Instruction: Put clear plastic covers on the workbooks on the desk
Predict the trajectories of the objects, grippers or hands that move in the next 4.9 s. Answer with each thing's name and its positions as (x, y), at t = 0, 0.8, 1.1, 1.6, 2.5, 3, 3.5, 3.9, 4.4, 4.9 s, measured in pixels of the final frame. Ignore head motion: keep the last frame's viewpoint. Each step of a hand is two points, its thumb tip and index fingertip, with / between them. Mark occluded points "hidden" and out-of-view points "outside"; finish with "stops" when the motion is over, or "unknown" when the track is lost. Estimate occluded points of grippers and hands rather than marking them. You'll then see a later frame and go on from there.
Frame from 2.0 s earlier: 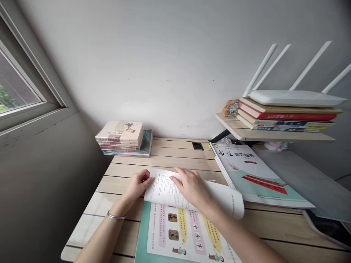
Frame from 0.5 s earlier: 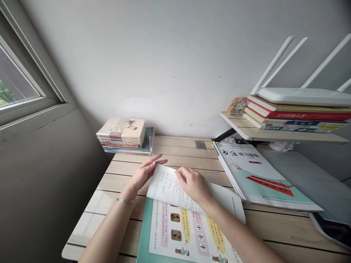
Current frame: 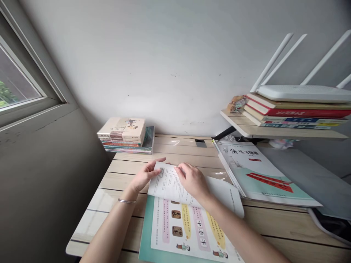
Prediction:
white and teal calligraphy workbook: (192, 212) (193, 205) (190, 203) (191, 205) (190, 200) (192, 199) (191, 201) (191, 201) (192, 197) (194, 195)
clear plastic book cover: (188, 190) (191, 186) (189, 186) (189, 187) (189, 183) (191, 183) (190, 183) (191, 183) (191, 180) (193, 180)
left hand: (162, 170)/(165, 160) (159, 162)/(160, 157) (158, 164)/(155, 152) (158, 167)/(158, 155) (158, 162)/(153, 151) (159, 160)/(154, 155) (156, 161)/(151, 150) (157, 161)/(152, 151) (156, 158)/(153, 157) (160, 160)/(155, 156)
right hand: (177, 167)/(179, 174) (226, 163)/(231, 160) (215, 165)/(214, 166) (218, 167)/(220, 169) (223, 162)/(227, 156) (229, 163)/(233, 154) (231, 164)/(230, 154) (231, 164)/(232, 155) (227, 166)/(222, 162) (225, 165)/(223, 169)

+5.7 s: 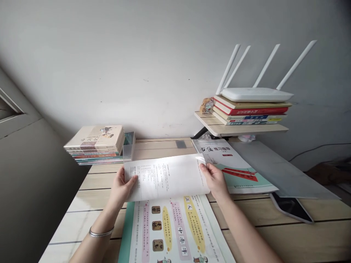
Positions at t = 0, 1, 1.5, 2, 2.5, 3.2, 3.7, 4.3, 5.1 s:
clear plastic book cover: (171, 190) (170, 192) (170, 193) (170, 193) (171, 196) (171, 195) (171, 197) (170, 199) (172, 205)
left hand: (138, 174)/(132, 167) (138, 172)/(133, 167) (138, 175)/(133, 167) (137, 172)/(133, 169) (133, 170)/(133, 177) (132, 170)/(134, 173) (134, 172)/(136, 174) (131, 176)/(134, 177) (134, 182)/(134, 177)
right hand: (200, 164)/(207, 175) (201, 167)/(197, 164) (199, 168)/(195, 166) (200, 169)/(198, 171) (201, 173)/(198, 170) (201, 170)/(197, 171) (203, 173)/(198, 172) (201, 174)/(199, 175) (201, 177)/(199, 170)

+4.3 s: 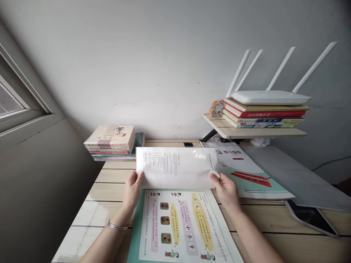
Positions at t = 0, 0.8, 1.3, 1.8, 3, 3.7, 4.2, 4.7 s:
white and teal calligraphy workbook: (179, 197) (181, 202) (183, 228) (180, 226) (176, 216) (177, 168) (177, 171) (176, 171)
clear plastic book cover: (179, 196) (181, 201) (183, 228) (180, 226) (176, 216) (177, 168) (177, 171) (176, 171)
left hand: (143, 172)/(145, 173) (146, 176)/(145, 172) (131, 219)/(146, 220) (175, 256)/(182, 223) (163, 184)/(159, 180) (160, 164)/(156, 164) (161, 168)/(156, 166) (161, 172)/(156, 168)
right hand: (210, 174)/(208, 176) (210, 177)/(208, 170) (229, 230)/(220, 236) outside/(180, 225) (211, 200)/(216, 206) (195, 168)/(196, 169) (191, 167)/(192, 171) (189, 165)/(192, 168)

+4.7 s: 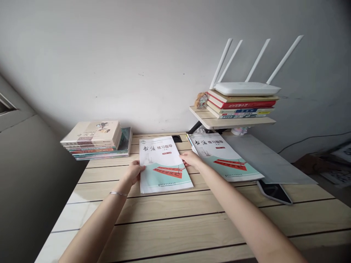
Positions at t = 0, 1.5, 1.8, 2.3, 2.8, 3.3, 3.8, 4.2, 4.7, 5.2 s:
white and teal calligraphy workbook: (163, 164) (162, 166) (163, 166) (161, 167) (160, 168) (164, 167) (157, 170) (152, 170) (148, 168) hidden
clear plastic book cover: (163, 164) (162, 166) (163, 166) (161, 167) (160, 168) (164, 167) (157, 170) (154, 170) (154, 170) (163, 169)
left hand: (149, 167)/(144, 163) (153, 172)/(150, 163) (151, 171)/(148, 161) (144, 170)/(138, 162) (141, 169)/(137, 160) (142, 170)/(139, 161) (172, 171)/(167, 166) (170, 180)/(167, 164) (162, 177)/(162, 168) unknown

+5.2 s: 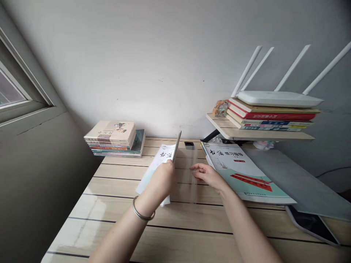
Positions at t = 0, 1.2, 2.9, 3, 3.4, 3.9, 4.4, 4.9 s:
white and teal calligraphy workbook: hidden (163, 174) (177, 184) (177, 184) (176, 183) (176, 185) stops
clear plastic book cover: (174, 174) (172, 177) (177, 188) stops
right hand: (193, 174)/(190, 170) (180, 169)/(184, 174) (178, 143)/(178, 145) (178, 143)/(177, 144) (174, 146)/(174, 147) (179, 150)/(176, 151) (173, 199)/(171, 180) (201, 154)/(206, 153)

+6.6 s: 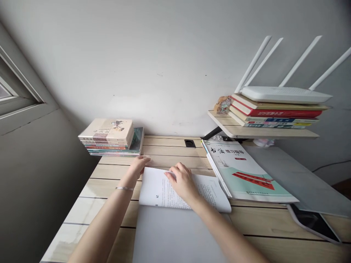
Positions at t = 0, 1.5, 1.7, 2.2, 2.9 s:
white and teal calligraphy workbook: (181, 207) (183, 207) (184, 206) (183, 202) (182, 200)
clear plastic book cover: (179, 203) (181, 191) (181, 188) (180, 186) (180, 185)
right hand: (166, 173)/(169, 177) (202, 154)/(205, 155) (202, 155)/(205, 154) (214, 158)/(214, 153) (210, 169)/(211, 167)

